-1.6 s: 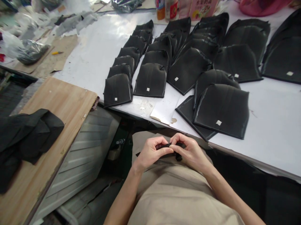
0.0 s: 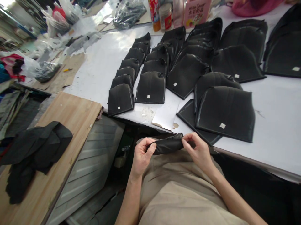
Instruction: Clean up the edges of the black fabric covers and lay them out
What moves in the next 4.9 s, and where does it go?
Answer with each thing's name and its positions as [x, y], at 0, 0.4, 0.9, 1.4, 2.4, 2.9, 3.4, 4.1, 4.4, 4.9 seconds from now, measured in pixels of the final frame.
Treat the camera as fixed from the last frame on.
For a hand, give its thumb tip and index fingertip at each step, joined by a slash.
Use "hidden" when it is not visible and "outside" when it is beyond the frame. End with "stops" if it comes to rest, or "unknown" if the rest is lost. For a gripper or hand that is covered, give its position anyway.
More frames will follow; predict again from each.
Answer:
left hand: [155, 144]/[155, 148] [156, 144]/[156, 149] [156, 144]/[154, 150] [156, 145]/[153, 151] [172, 146]/[172, 145] [171, 144]/[170, 144] [174, 147]/[171, 144] [176, 149]/[172, 146] [173, 148]/[169, 146] [175, 146]/[174, 148]
right hand: [184, 139]/[184, 142] [186, 138]/[185, 141] [184, 139]/[185, 142] [184, 140]/[185, 143] [176, 149]/[175, 146] [177, 146]/[177, 143] [177, 146]/[173, 142] [179, 144]/[174, 144] [176, 146]/[174, 147] [177, 141]/[175, 142]

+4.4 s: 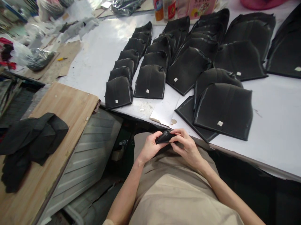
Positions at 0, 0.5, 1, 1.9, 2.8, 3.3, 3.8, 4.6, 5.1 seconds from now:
black fabric piece: [165, 138] [167, 141] [167, 144] [166, 145] [167, 143] [169, 147] [169, 149] [172, 147] [173, 147]
left hand: [170, 144]/[166, 141] [172, 142]/[171, 143] [171, 141]/[170, 145] [171, 143]/[172, 145] [172, 143]/[171, 144] [165, 142]/[167, 145] stops

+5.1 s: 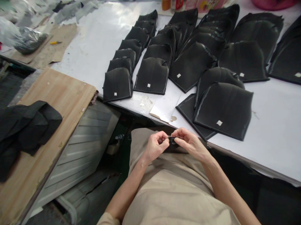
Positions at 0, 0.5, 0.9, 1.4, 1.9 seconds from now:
black fabric piece: [171, 143] [170, 144] [170, 145] [165, 142] [161, 141]
left hand: [169, 140]/[166, 143] [169, 140]/[168, 142] [171, 143]/[169, 144] [161, 138]/[156, 143] [157, 136]/[155, 143]
right hand: [173, 140]/[172, 137] [172, 139]/[174, 141] [172, 139]/[174, 141] [171, 140]/[175, 141] [165, 139]/[168, 141]

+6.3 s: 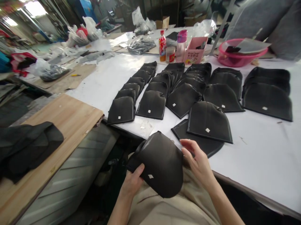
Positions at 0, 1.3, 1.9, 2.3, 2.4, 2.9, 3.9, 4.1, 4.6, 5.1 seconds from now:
black fabric cover with white sticker: [160, 164] [169, 161] [162, 168] [158, 168] [157, 168] [158, 168] [157, 167] stops
left hand: [141, 163]/[140, 156] [141, 169]/[139, 169] [132, 151]/[128, 144] [136, 152]/[139, 152] [135, 152]/[138, 153] [131, 154]/[134, 163] [132, 154]/[134, 166] [133, 155]/[132, 167] [133, 155]/[136, 163] [132, 155]/[136, 158]
right hand: [182, 149]/[180, 144] [185, 153]/[190, 156] [172, 151]/[172, 150] [180, 152]/[174, 143] [183, 163]/[173, 144] [177, 149]/[178, 153] [172, 154]/[176, 158] [173, 153]/[178, 157] [173, 153]/[178, 158] [171, 156]/[176, 160]

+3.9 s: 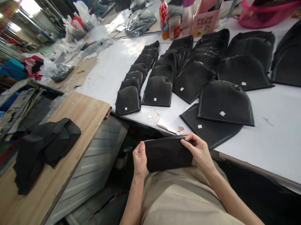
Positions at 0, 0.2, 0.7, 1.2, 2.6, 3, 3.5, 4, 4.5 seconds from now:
black fabric cover with white sticker: [167, 154] [168, 154] [167, 154] [167, 152] [174, 152] [174, 153] [176, 159] stops
left hand: [142, 143]/[145, 153] [142, 143]/[143, 154] [143, 143]/[146, 150] [142, 143]/[146, 146] [170, 142]/[168, 152] [169, 144]/[167, 153] [179, 150]/[177, 153] [179, 152]/[176, 155] [177, 152]/[175, 156]
right hand: [182, 140]/[187, 144] [183, 139]/[188, 143] [183, 140]/[189, 145] [181, 143]/[187, 147] [180, 148]/[185, 147] [178, 151]/[184, 152] [179, 156]/[183, 158] [181, 151]/[183, 149] [182, 151]/[181, 148]

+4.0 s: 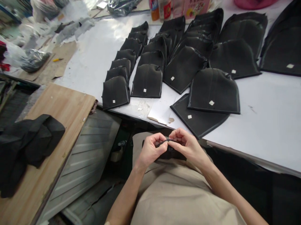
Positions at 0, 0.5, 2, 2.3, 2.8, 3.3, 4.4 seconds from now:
black fabric cover with white sticker: [167, 151] [167, 151] [167, 148] [166, 148] [164, 143] stops
left hand: [168, 143]/[166, 145] [167, 142]/[165, 146] [170, 144]/[170, 147] [168, 142]/[162, 150] [153, 137]/[149, 147] [146, 137]/[145, 146] [167, 144]/[159, 146]
right hand: [169, 141]/[172, 139] [171, 141]/[170, 139] [173, 141]/[174, 143] [169, 142]/[172, 144] [176, 139]/[179, 144] [179, 141]/[184, 144] [163, 142]/[167, 145]

